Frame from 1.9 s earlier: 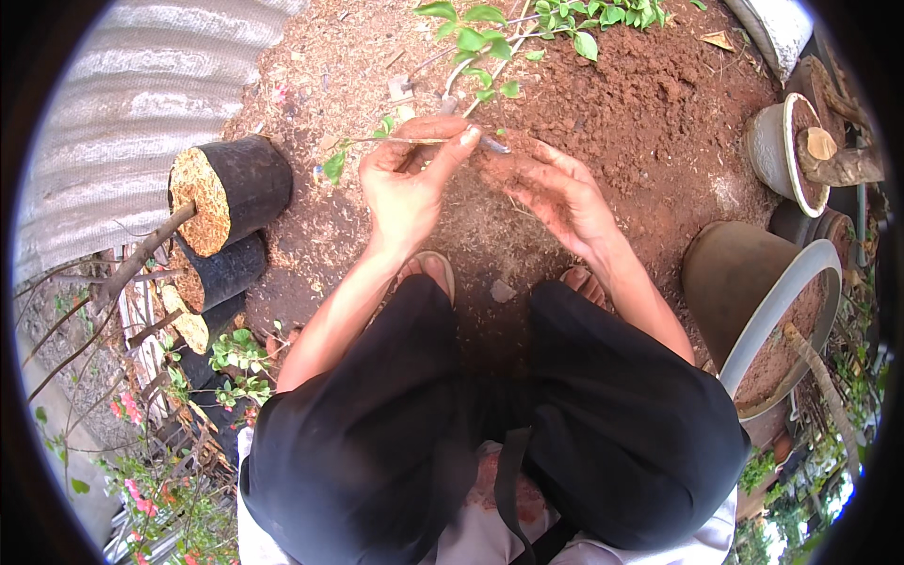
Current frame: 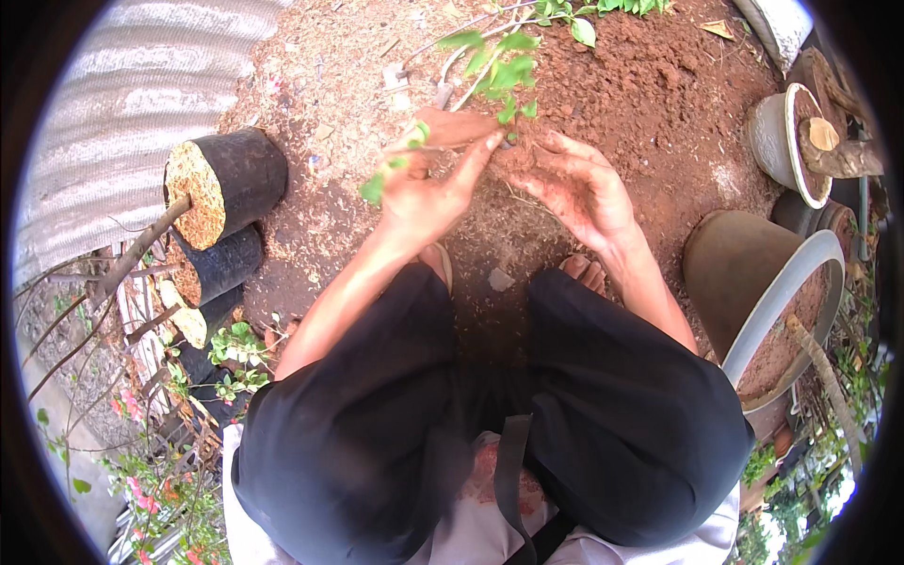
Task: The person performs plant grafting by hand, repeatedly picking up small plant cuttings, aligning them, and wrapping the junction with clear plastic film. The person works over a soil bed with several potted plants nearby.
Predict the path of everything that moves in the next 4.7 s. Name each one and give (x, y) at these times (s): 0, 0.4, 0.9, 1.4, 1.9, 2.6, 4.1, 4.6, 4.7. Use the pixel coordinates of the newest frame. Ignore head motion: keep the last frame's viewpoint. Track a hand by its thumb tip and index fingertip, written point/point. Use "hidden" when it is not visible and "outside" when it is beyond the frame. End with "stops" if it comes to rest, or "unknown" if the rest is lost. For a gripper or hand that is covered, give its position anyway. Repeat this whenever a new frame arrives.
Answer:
short leafy plant cutting: (477, 136) (451, 116) (479, 132) (475, 130) (448, 114) (443, 109) (436, 104) (444, 113) (443, 113)
clump of reddish soil: (520, 155) (516, 138) (528, 143) (519, 142) (511, 134) (504, 129) (497, 120) (503, 126) (503, 126)
left hand: (484, 139)/(487, 125) (466, 117)/(463, 96) (489, 134)/(492, 117) (487, 128)/(490, 114) (470, 116)/(468, 99) (470, 111)/(465, 93) (457, 105)/(450, 85) (465, 109)/(458, 95) (464, 107)/(460, 94)
right hand: (553, 153)/(518, 124) (539, 145)/(505, 107) (531, 147)/(518, 121) (546, 124)/(517, 104) (524, 149)/(522, 95) (528, 135)/(526, 106) (519, 144)/(508, 107) (506, 146)/(503, 115) (509, 145)/(506, 111)

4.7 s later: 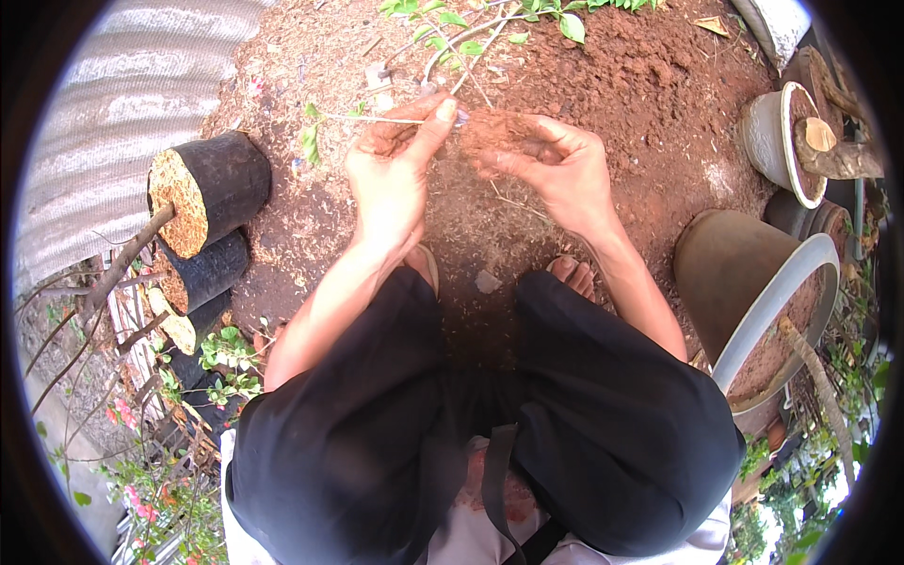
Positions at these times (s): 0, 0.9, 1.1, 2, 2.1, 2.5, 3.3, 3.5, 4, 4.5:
short leafy plant cutting: (424, 121) (424, 128) (405, 117) (432, 134) (434, 136) (432, 139) (468, 134) (469, 135) (457, 134) (441, 140)
clump of reddish soil: (487, 134) (484, 123) (471, 110) (492, 132) (494, 133) (495, 128) (523, 142) (528, 146) (522, 155) (512, 145)
left hand: (445, 115)/(442, 101) (449, 120)/(439, 104) (426, 106)/(416, 90) (461, 125)/(462, 114) (464, 128)/(464, 117) (459, 126)/(458, 113) (489, 147)/(490, 128) (489, 151)/(490, 137) (478, 157)/(478, 126) (472, 155)/(476, 135)
right hand: (493, 154)/(490, 118) (481, 152)/(474, 129) (542, 124)/(530, 117) (516, 156)/(491, 123) (516, 157)/(494, 125) (525, 161)/(506, 112) (522, 148)/(514, 108) (519, 149)/(509, 114) (550, 154)/(513, 109) (527, 174)/(509, 124)

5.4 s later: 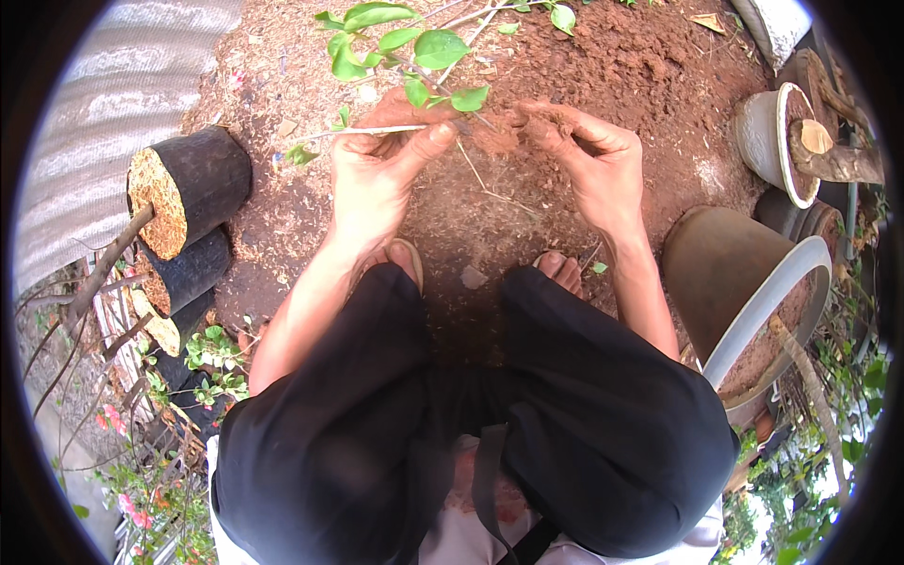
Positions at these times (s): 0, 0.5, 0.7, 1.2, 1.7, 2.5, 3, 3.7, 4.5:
short leafy plant cutting: (421, 113) (418, 112) (417, 110) (420, 111) (371, 131) (285, 430) (274, 420) (272, 411) hidden
clump of reddish soil: (496, 136) (490, 132) (486, 130) (488, 131) (429, 140) (306, 404) (300, 404) (300, 386) hidden
left hand: (450, 134)/(447, 108) (444, 133)/(442, 111) (443, 131)/(440, 110) (444, 129)/(442, 110) (392, 146)/(391, 129) (296, 413)/(297, 412) (286, 418)/(285, 416) (299, 401)/(303, 403) (220, 172)/(219, 161)
right hand: (534, 133)/(521, 105) (534, 132)/(521, 118) (550, 114)/(525, 118) (528, 142)/(515, 130) (536, 134)/(522, 131) (541, 136)/(531, 118) (569, 128)/(565, 110) (578, 124)/(577, 110) (588, 124)/(594, 105)

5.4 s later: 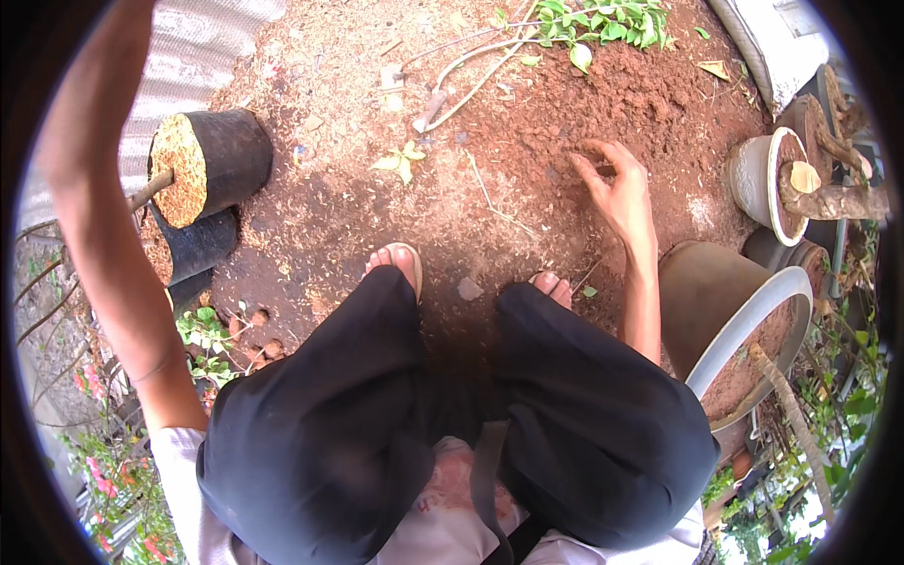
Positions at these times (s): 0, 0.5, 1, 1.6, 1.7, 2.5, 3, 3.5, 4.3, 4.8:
long purplish-stemmed leafy cutting: (500, 28) (500, 28) (500, 28) (500, 28) (500, 28) (500, 28) (500, 28) (500, 28) (498, 25) outside

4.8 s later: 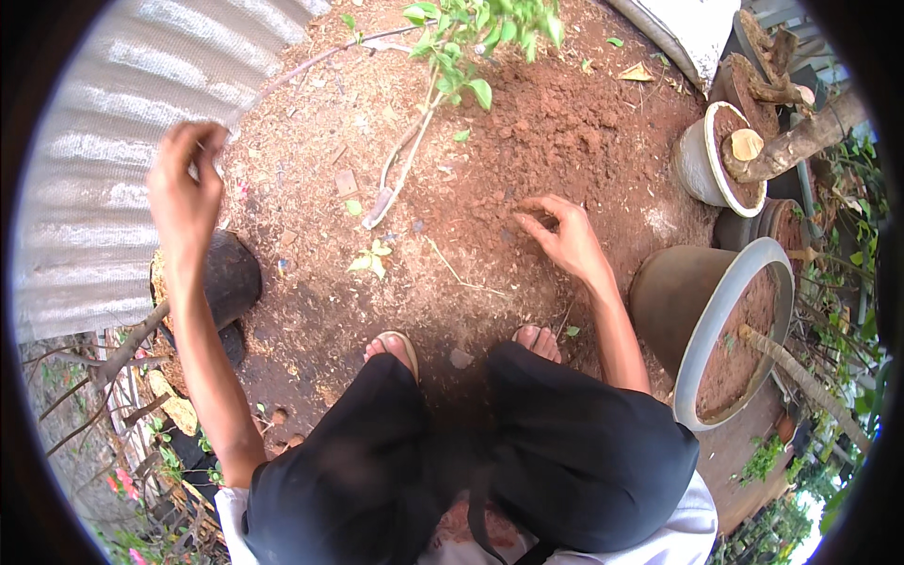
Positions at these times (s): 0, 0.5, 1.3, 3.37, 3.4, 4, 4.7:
long purplish-stemmed leafy cutting: (364, 40) outside (332, 92) (350, 100) (356, 101) (359, 122) (314, 126)
clump of reddish soil: hidden hidden hidden (534, 192) (527, 192) (447, 234) (436, 243)
right hand: (522, 220)/(525, 205) (520, 224)/(523, 208) (557, 140)/(585, 124) (544, 191)/(544, 167) (539, 193)/(536, 169) (466, 226)/(444, 210) (464, 237)/(441, 217)

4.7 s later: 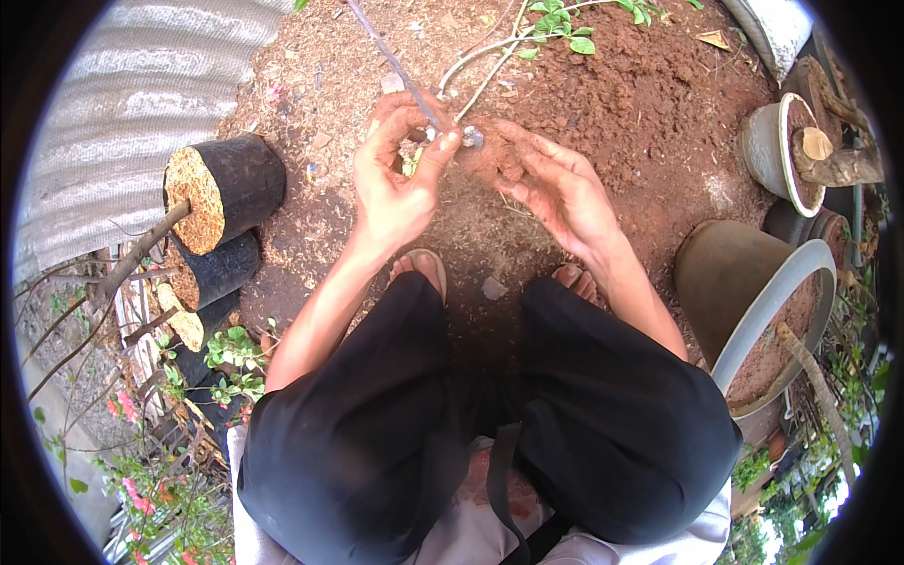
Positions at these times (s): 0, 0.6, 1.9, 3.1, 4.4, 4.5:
long purplish-stemmed leafy cutting: (360, 17) (370, 22) (378, 16) (370, 17) (287, 41) (293, 40)
clump of reddish soil: (489, 154) (498, 162) (510, 147) (510, 151) (492, 139) (497, 137)
left hand: (450, 136)/(447, 119) (456, 140)/(458, 135) (475, 150)/(481, 137) (474, 158)/(477, 145) (457, 151)/(459, 140) (459, 154)/(462, 143)
right hand: (522, 151)/(497, 127) (515, 169)/(507, 132) (527, 154)/(506, 121) (524, 137)/(521, 112) (528, 153)/(515, 122) (536, 142)/(523, 105)

